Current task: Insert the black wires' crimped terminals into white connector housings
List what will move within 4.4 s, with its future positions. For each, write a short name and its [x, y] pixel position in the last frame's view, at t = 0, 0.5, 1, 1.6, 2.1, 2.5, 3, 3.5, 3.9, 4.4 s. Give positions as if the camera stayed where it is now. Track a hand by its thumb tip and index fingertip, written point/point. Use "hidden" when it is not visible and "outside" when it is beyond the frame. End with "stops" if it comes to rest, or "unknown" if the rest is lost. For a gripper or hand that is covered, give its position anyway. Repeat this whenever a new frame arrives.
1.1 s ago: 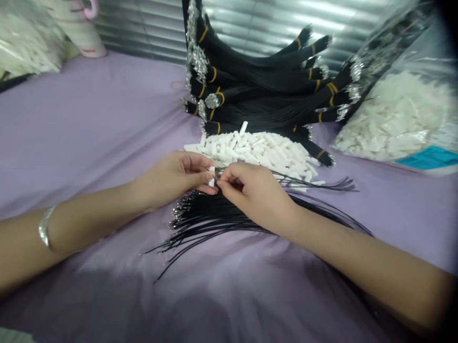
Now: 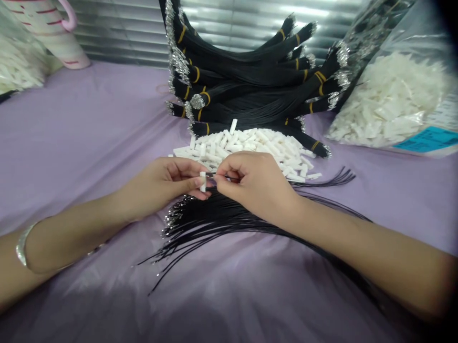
small bunch of black wires: [293, 183] [272, 185] [267, 184] [271, 177] [271, 178] [272, 178] [269, 178] [270, 178] [273, 181] [274, 181]
right hand: [219, 179]/[222, 186] [196, 218]/[195, 212] [207, 225]/[206, 231] [236, 171]/[237, 179] [236, 174]/[240, 185] [235, 175]/[238, 185] [236, 174]/[238, 184] [230, 173]/[232, 183] [223, 179]/[224, 189] [220, 180]/[220, 189]

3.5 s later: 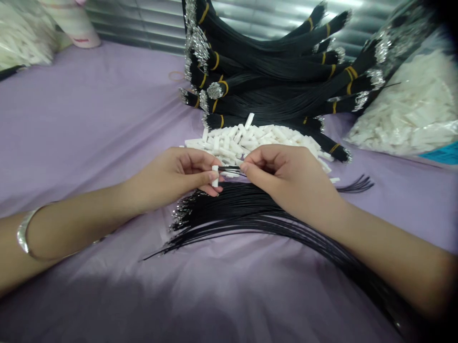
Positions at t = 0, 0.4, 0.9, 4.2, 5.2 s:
right hand: [247, 170]/[248, 180] [239, 175]/[239, 186] [235, 176]/[234, 186] [236, 175]/[234, 173] [201, 220]/[201, 222]

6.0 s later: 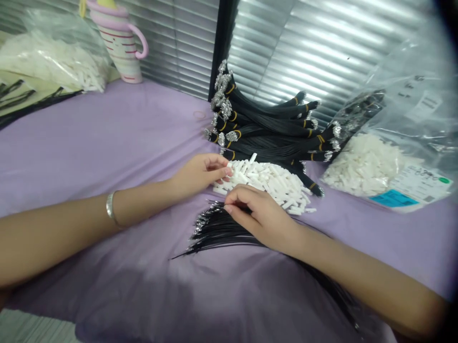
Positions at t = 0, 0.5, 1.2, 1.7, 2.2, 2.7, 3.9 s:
white connector housing: [227, 171] [220, 204] stops
few black wires with crimped terminals: [286, 214] [300, 215] [292, 214] stops
left hand: [235, 173]/[232, 173] [226, 206]/[224, 206] [222, 208]/[223, 207] [223, 208]/[223, 208] [224, 208]/[224, 207] [224, 207]/[223, 206] [225, 204]/[222, 205]
right hand: [230, 208]/[230, 213] [237, 214]/[236, 222] [237, 221]/[239, 227] [237, 220]/[239, 228] [238, 219]/[239, 227] [239, 218]/[240, 226] [235, 216]/[234, 222]

